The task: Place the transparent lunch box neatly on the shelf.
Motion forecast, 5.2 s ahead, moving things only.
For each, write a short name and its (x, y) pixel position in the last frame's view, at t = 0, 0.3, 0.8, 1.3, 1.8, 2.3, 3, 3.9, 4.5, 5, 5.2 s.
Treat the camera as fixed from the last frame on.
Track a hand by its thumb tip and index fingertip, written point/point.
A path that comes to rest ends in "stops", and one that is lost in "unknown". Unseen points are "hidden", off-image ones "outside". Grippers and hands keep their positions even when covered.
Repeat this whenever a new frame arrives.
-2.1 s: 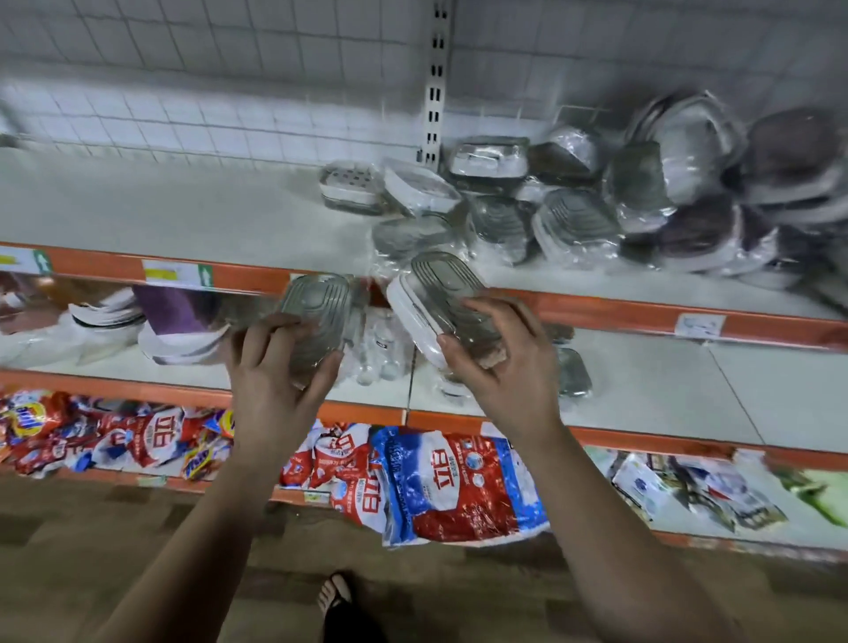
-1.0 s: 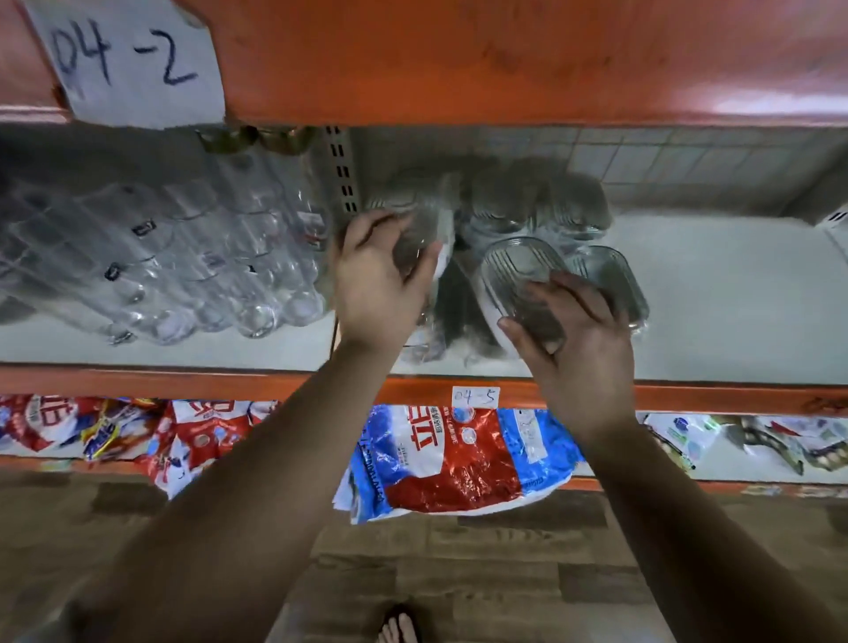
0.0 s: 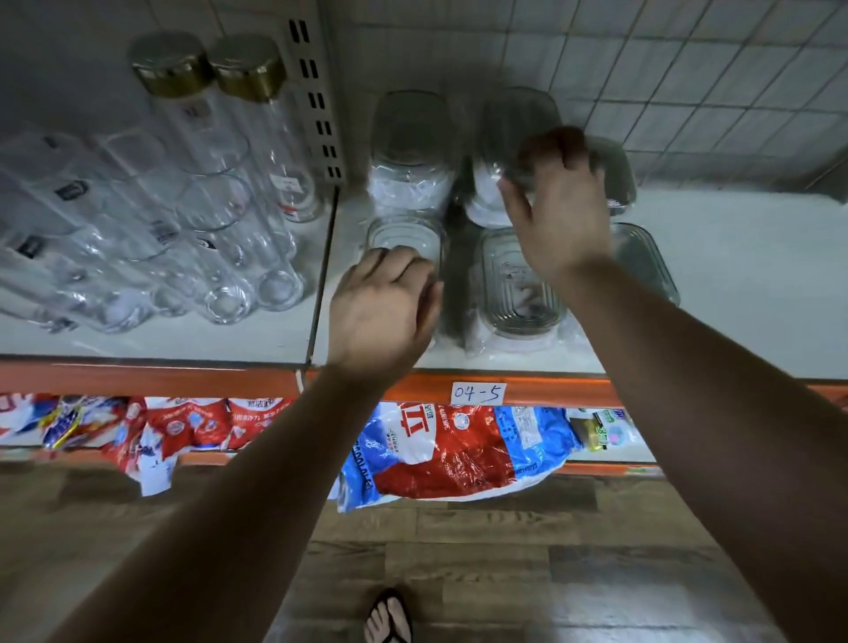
wrapped clear-lidded box: (517, 143) (548, 161) stops
left hand: (431, 281)/(423, 279) (429, 306)/(426, 284) (391, 584)/(364, 505) unknown
right hand: (507, 179)/(531, 146) (513, 225)/(532, 180) (640, 410)/(635, 338) unknown

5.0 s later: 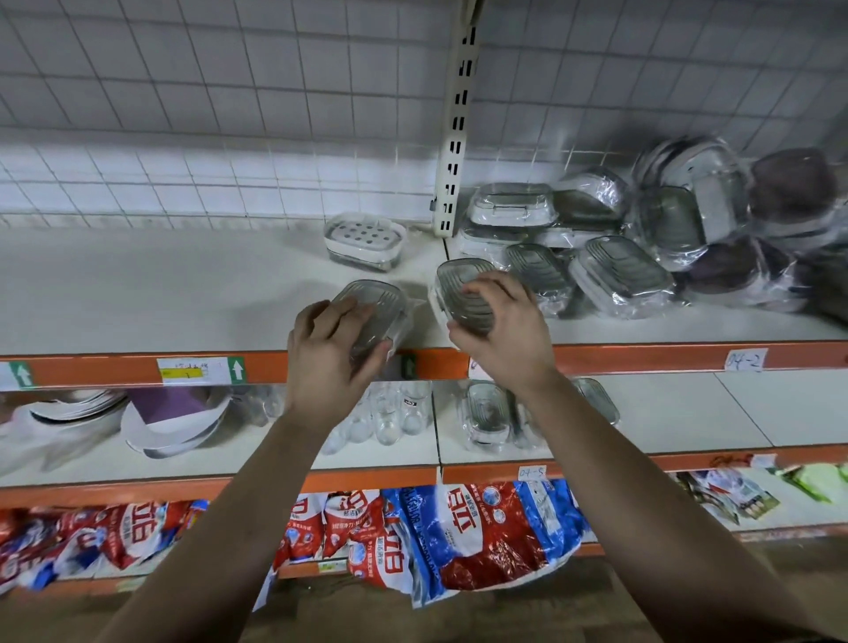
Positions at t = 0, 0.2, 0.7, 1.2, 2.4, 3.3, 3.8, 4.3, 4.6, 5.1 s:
wrapped clear-lidded box: (370, 318) (396, 331) (531, 445) (523, 421) (503, 394) (496, 405) stops
wrapped clear-lidded box: (466, 296) (497, 336) (657, 448) (616, 415) (598, 364) stops
wrapped clear-lidded box: (364, 241) (364, 241) (364, 241) (364, 241) (364, 241) (364, 241) (364, 241) (364, 241) (359, 242) (381, 256)
left hand: (384, 339)/(366, 314) (418, 357)/(396, 328) (579, 482)/(540, 449) (558, 443)/(528, 422) (535, 412)/(507, 393) (557, 414)/(534, 415) (369, 313)/(355, 316) (329, 293)/(324, 303) (323, 292)/(319, 305) (322, 292)/(322, 304)
right hand: (452, 326)/(464, 292) (490, 365)/(498, 331) (664, 486)/(651, 447) (613, 434)/(616, 417) (587, 408)/(584, 396) (662, 395)/(643, 382) (480, 304)/(473, 293) (383, 277)/(367, 257) (374, 273)/(367, 241) (398, 255)/(387, 231)

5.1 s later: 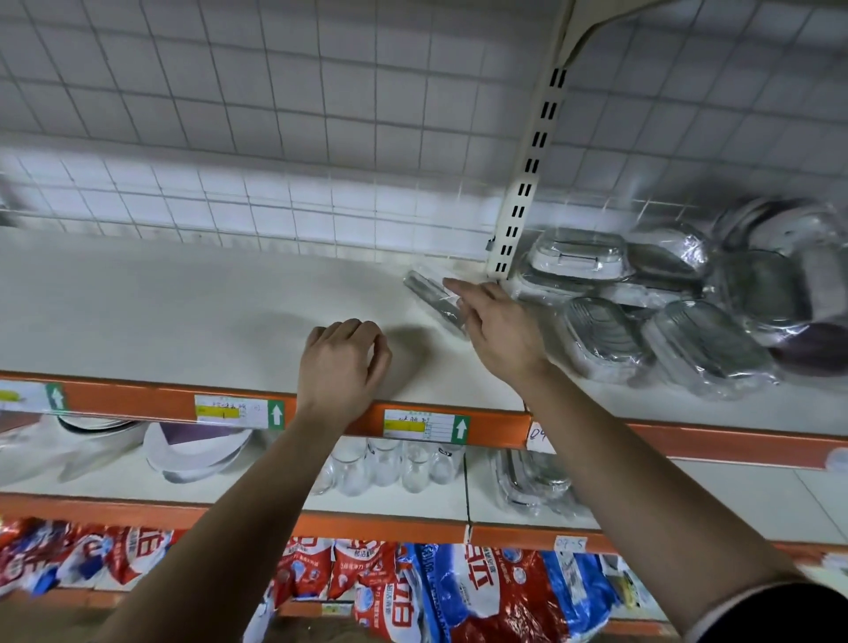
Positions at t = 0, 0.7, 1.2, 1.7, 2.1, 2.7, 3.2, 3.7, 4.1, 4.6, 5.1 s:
wrapped clear-lidded box: (439, 301) (448, 335) (452, 328) (456, 330) (540, 382) (699, 593) (656, 507) (609, 462) (610, 476) stops
wrapped clear-lidded box: (603, 337) (603, 337) (591, 334) (572, 348) (646, 411) outside (754, 538) (725, 508) (695, 483) (763, 510) (763, 510)
left hand: (375, 338)/(372, 349) (370, 341)/(367, 349) (468, 358)/(458, 330) (477, 361)/(450, 330) (568, 412)/(525, 380) outside/(681, 598) (683, 540)/(648, 517) (626, 493)/(606, 465) (634, 509)/(618, 483) (664, 548)/(642, 525) (740, 541)/(697, 532)
right hand: (459, 303)/(448, 276) (487, 327)/(490, 338) (570, 362)/(589, 331) (563, 374)/(579, 345) (636, 438)/(641, 401) (822, 631)/(803, 581) (725, 541)/(722, 519) (691, 506)/(697, 490) (653, 472)/(656, 453) (696, 514)/(687, 497) (829, 511)/(801, 496)

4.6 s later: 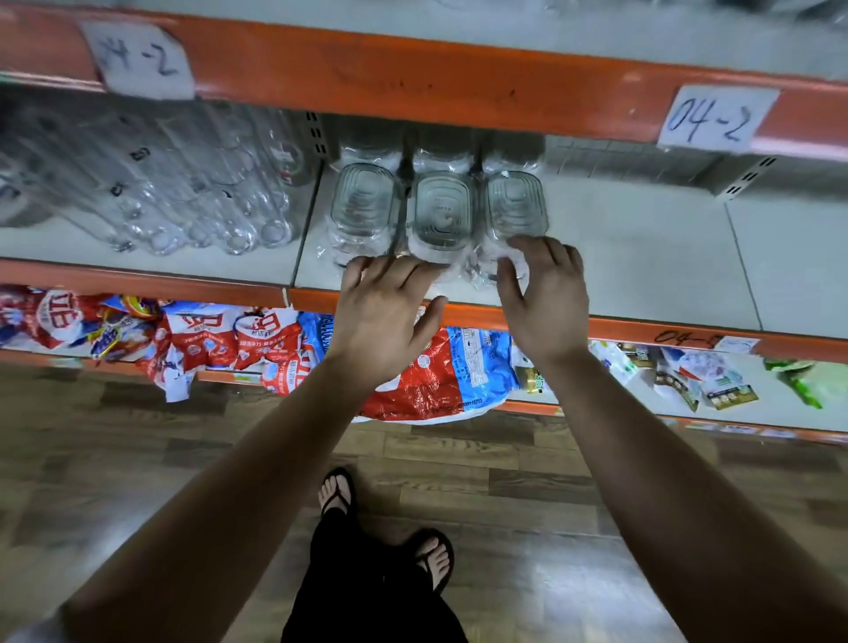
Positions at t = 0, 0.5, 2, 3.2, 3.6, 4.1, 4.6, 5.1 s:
wrapped clear-lidded box: outside outside outside outside outside outside outside (498, 16)
left hand: (435, 293)/(426, 271) (305, 185)/(292, 195) outside outside outside outside outside (177, 86)/outside
right hand: (506, 260)/(510, 242) (501, 119)/(492, 114) outside outside outside outside outside (480, 46)/outside

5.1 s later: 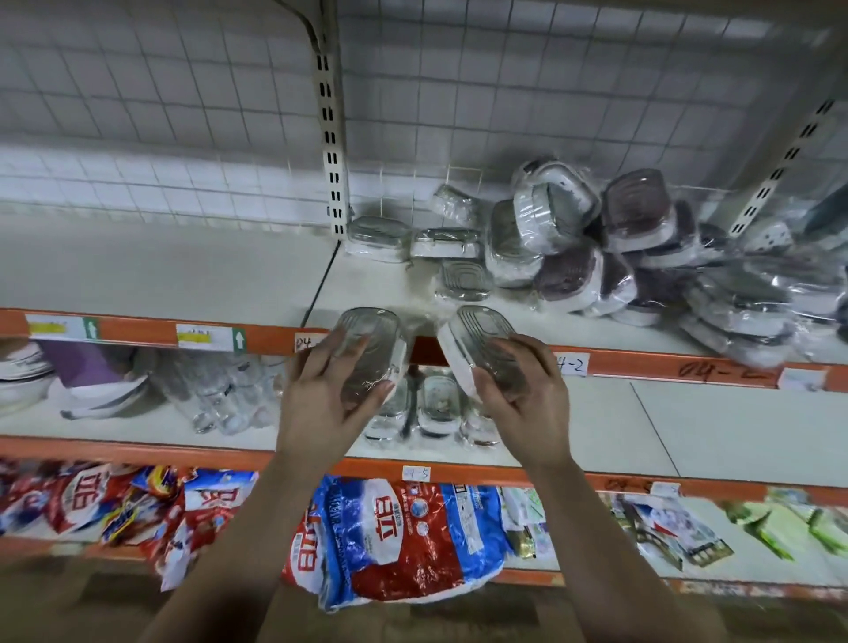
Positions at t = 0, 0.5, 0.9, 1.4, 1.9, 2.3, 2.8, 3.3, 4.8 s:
wrapped clear-lidded box: (482, 351) (652, 466) (675, 478) (649, 463) (628, 457) (627, 458) (618, 459) (555, 439) (644, 423)
wrapped clear-lidded box: (370, 354) (521, 474) (555, 474) (577, 465) (548, 420) (528, 381) (528, 388) (528, 388) hidden
left hand: (389, 383)/(367, 341) (552, 509)/(497, 453) (582, 513)/(534, 459) (601, 491)/(565, 462) (564, 439)/(544, 415) (536, 394)/(522, 376) (557, 461)/(544, 441) (516, 479)/(502, 468) (534, 365)/(520, 356)
right hand: (481, 370)/(494, 342) (643, 483)/(643, 454) (671, 493)/(669, 472) (646, 473)/(648, 462) (627, 470)/(627, 456) (629, 470)/(626, 458) (616, 474)/(621, 463) (550, 446)/(551, 432) (618, 348)/(607, 336)

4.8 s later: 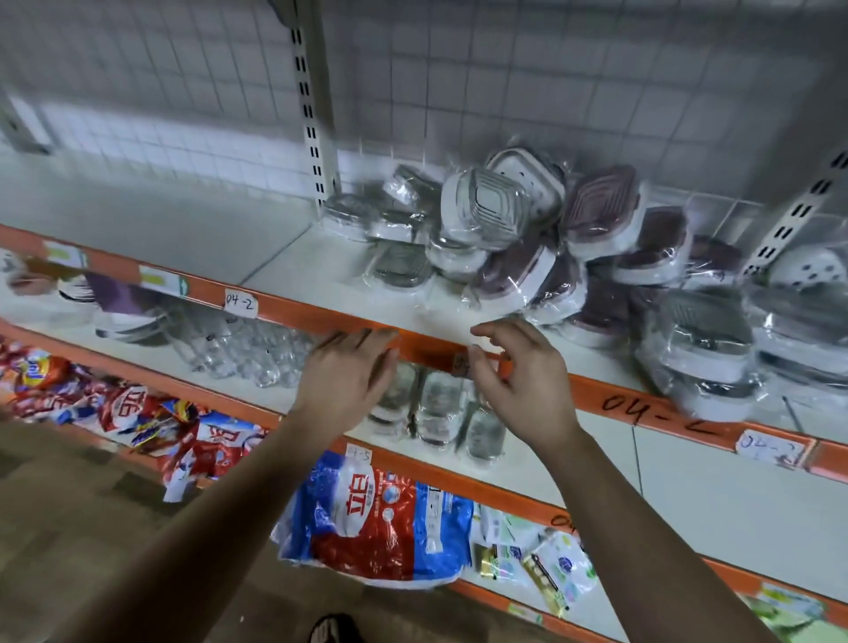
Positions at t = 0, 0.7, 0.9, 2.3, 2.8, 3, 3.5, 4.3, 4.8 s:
wrapped clear-lidded box: (350, 215) (350, 215) (350, 213) (282, 240) (279, 232) (270, 238) stops
wrapped clear-lidded box: (400, 269) (400, 271) (393, 273) (322, 274) (329, 275) (346, 286) (327, 273) stops
wrapped clear-lidded box: (484, 208) (484, 208) (484, 208) (484, 208) (484, 208) (484, 208) (449, 280) (474, 250) (470, 239)
left hand: (389, 348)/(390, 338) (325, 246)/(331, 229) (331, 227)/(339, 204) (288, 252)/(282, 236) (297, 237)/(301, 230) (338, 240)/(346, 229) (420, 288)/(427, 259) (448, 246)/(454, 236) (453, 269)/(443, 225)
right hand: (475, 347)/(474, 333) (367, 284)/(393, 276) (358, 282)/(392, 280) (319, 278)/(331, 259) (318, 288)/(331, 264) (321, 291)/(341, 271) (345, 288)/(343, 259) (327, 291)/(338, 263) (334, 301)/(339, 264)

